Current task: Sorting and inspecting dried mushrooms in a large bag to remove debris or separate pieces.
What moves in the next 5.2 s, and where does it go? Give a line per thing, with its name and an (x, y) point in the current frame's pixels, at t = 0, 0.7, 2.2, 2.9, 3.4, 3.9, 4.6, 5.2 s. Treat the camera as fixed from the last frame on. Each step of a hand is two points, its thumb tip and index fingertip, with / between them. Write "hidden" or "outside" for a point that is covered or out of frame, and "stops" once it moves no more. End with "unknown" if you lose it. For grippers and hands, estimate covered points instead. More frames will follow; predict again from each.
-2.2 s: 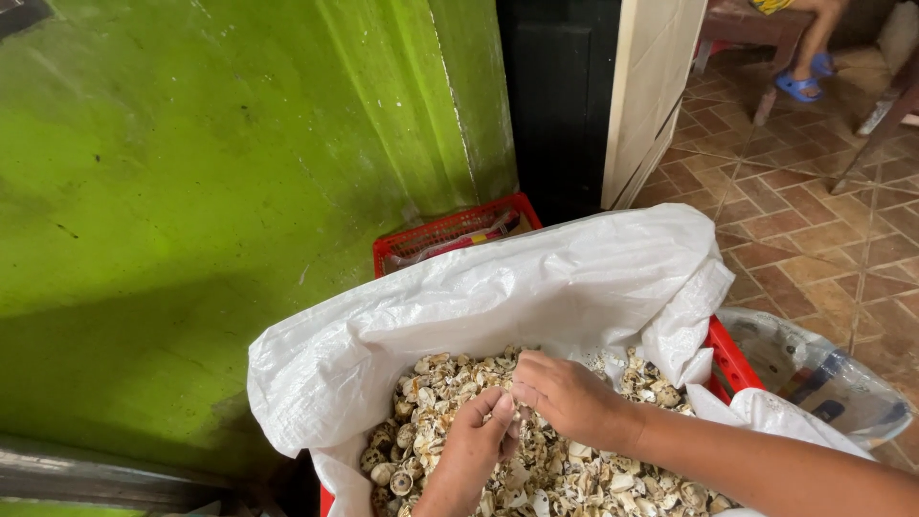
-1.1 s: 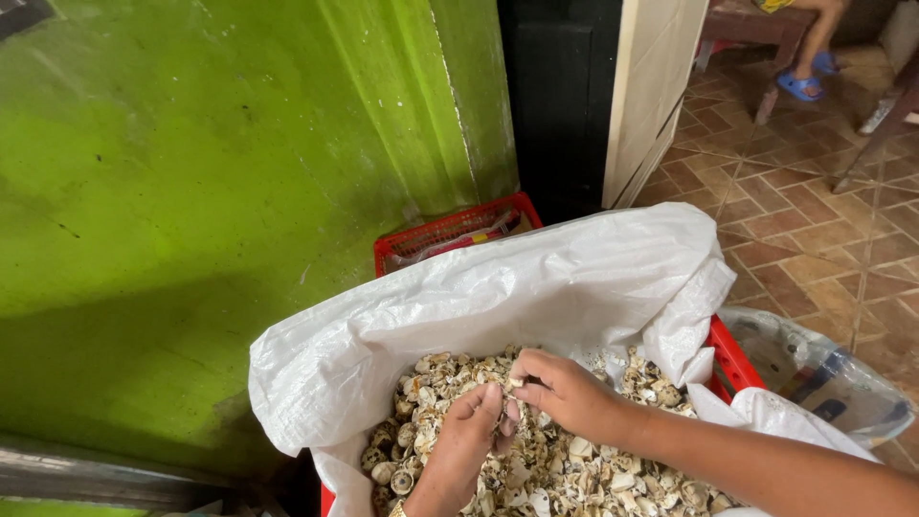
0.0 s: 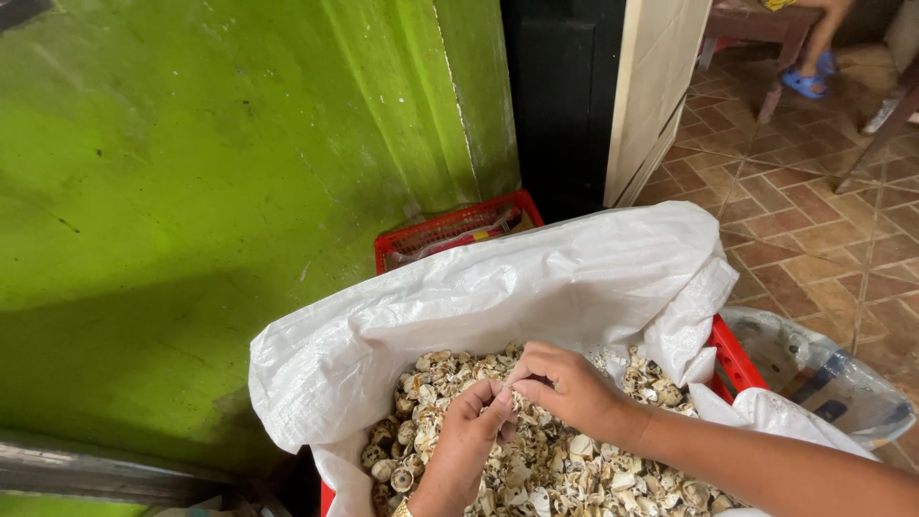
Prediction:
left hand: (510, 392)/(515, 407) (520, 411)/(529, 380) (512, 432)/(520, 406) (456, 417)/(483, 420) (523, 401)/(496, 380) (501, 387)/(510, 415) (500, 377)/(523, 375) (502, 408)/(510, 369)
right hand: (516, 386)/(511, 398) (521, 380)/(539, 399) (541, 438)/(525, 423) (543, 377)/(542, 395) (519, 403)/(510, 361) (527, 383)/(532, 400) (529, 370)/(533, 392) (536, 359)/(532, 353)

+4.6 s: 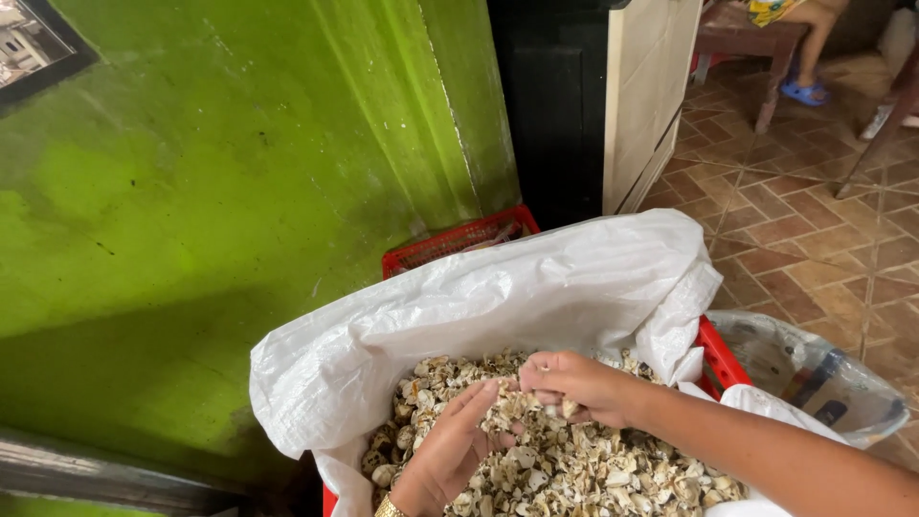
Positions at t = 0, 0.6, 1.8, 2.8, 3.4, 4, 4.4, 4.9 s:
handful of pale dried shell-like pieces: (514, 405) (508, 396) (482, 397) hidden hidden hidden hidden hidden
left hand: (495, 383)/(518, 381) (498, 413)/(506, 376) (464, 376)/(478, 409) (488, 436)/(508, 426) (524, 411)/(521, 377) (510, 396)/(510, 385) (514, 407)/(510, 386) (517, 400)/(508, 371)
right hand: (523, 376)/(527, 397) (529, 365)/(528, 361) (527, 375)/(550, 395) (572, 387)/(576, 388) (521, 400)/(520, 398) (514, 396)/(504, 398) (511, 388)/(498, 404) (513, 380)/(519, 397)

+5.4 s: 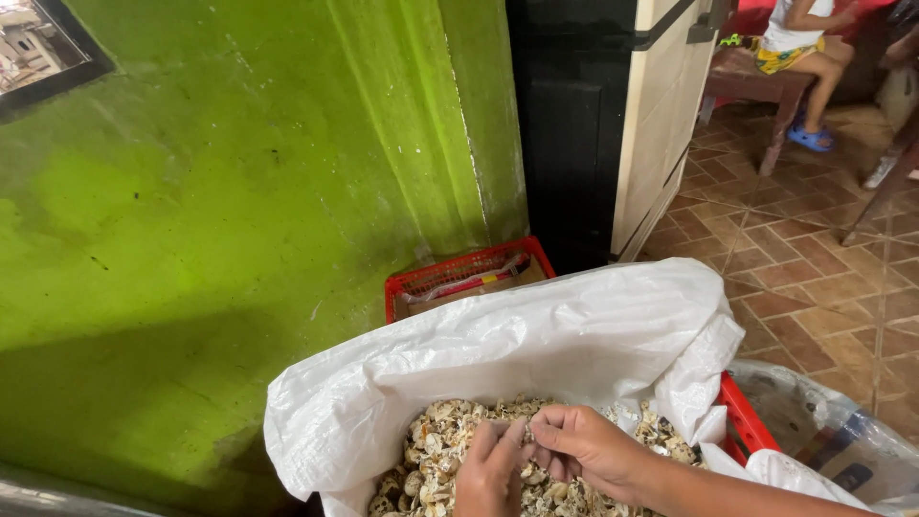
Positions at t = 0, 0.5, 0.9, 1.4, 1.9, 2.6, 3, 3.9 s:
left hand: (520, 445)/(527, 420) (529, 447)/(522, 442) (545, 457)/(532, 420) (529, 444)/(527, 435) (533, 445)/(530, 424) (522, 441)/(529, 480) (531, 445)/(535, 475) (518, 438)/(525, 466)
right hand: (528, 434)/(535, 451) (526, 438)/(516, 459) (527, 447)/(522, 464) (531, 428)/(530, 465) (530, 435)/(527, 464) (531, 438)/(553, 457) (533, 432)/(541, 466) (528, 444)/(515, 433)

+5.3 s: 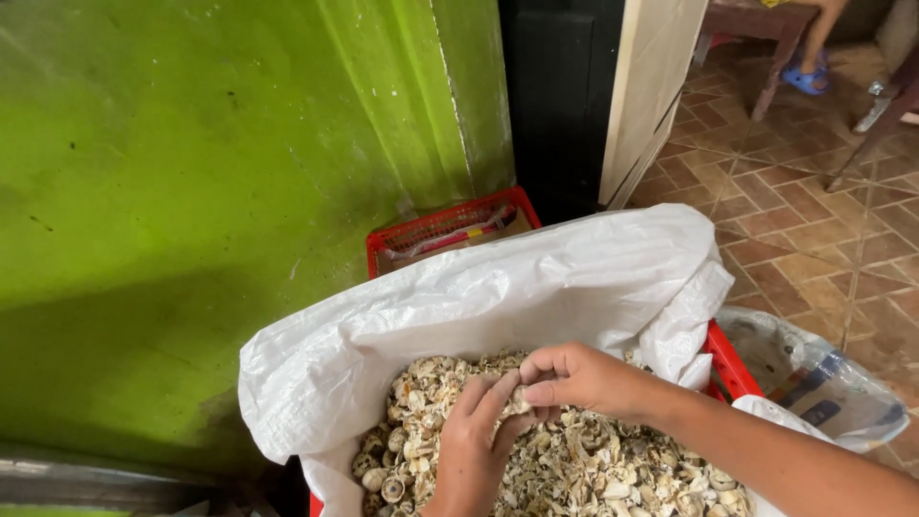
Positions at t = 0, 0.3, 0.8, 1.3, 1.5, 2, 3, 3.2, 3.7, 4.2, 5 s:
left hand: (529, 411)/(517, 368) (538, 412)/(520, 390) (533, 412)/(517, 384) (506, 389)/(507, 401) (516, 397)/(511, 378) (501, 385)/(506, 402) (490, 388)/(495, 417) (498, 392)/(503, 427) (499, 390)/(506, 421) (502, 388)/(505, 423) (506, 389)/(508, 423)
right hand: (523, 400)/(518, 402) (520, 401)/(525, 410) (519, 405)/(520, 409) (513, 401)/(505, 409) (516, 386)/(527, 407) (510, 399)/(507, 400) (502, 407)/(507, 407) (504, 396)/(525, 417) (511, 395)/(537, 417) (510, 398)/(547, 418) (514, 408)/(544, 415)

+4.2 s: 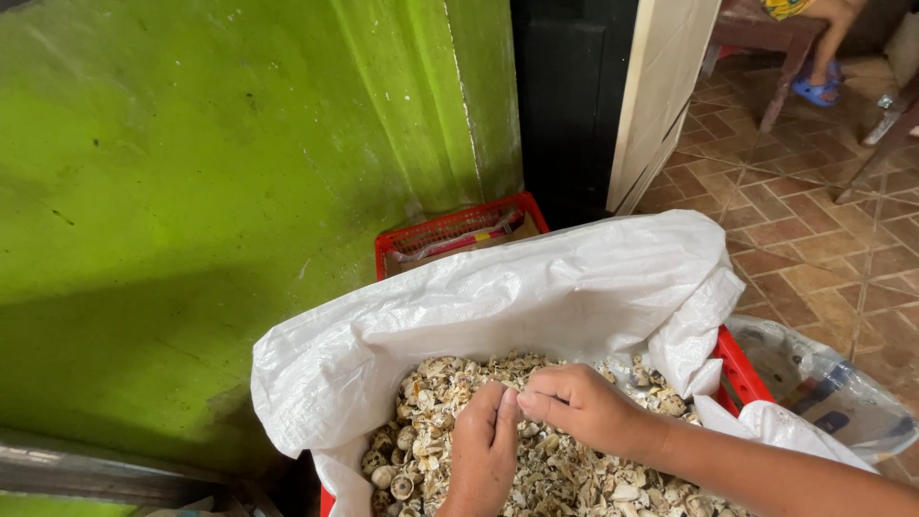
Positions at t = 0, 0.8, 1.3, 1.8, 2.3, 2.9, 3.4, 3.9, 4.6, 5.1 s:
left hand: (512, 391)/(514, 426) (516, 392)/(517, 426) (501, 390)/(500, 420) (506, 398)/(508, 382) (532, 404)/(523, 379) (526, 406)/(520, 373) (521, 394)/(517, 381) (526, 400)/(521, 382) (517, 394)/(513, 416) (519, 400)/(528, 423)
right hand: (520, 400)/(556, 421) (523, 411)/(554, 418) (538, 412)/(531, 409) (526, 400)/(519, 393) (528, 387)/(512, 390) (521, 387)/(523, 388) (520, 390)/(509, 384) (522, 385)/(521, 391) (520, 394)/(525, 406) (518, 392)/(529, 406)

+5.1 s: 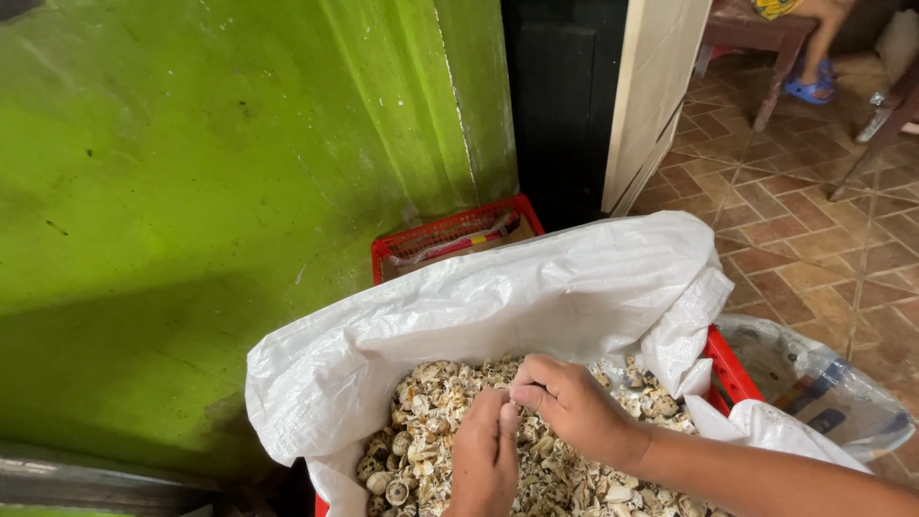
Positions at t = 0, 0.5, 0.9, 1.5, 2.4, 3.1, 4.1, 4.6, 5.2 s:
left hand: (514, 402)/(523, 424) (500, 388)/(521, 414) (532, 406)/(538, 434) (499, 394)/(528, 432) (511, 400)/(530, 416) (501, 395)/(513, 433) (507, 394)/(517, 398) (514, 406)/(509, 400) (502, 401)/(514, 401)
right hand: (512, 393)/(522, 407) (506, 402)/(499, 395) (514, 385)/(530, 405) (509, 398)/(525, 416) (507, 396)/(514, 407) (505, 409)/(505, 409) (512, 394)/(506, 396) (520, 394)/(508, 395) (523, 410)/(512, 421)

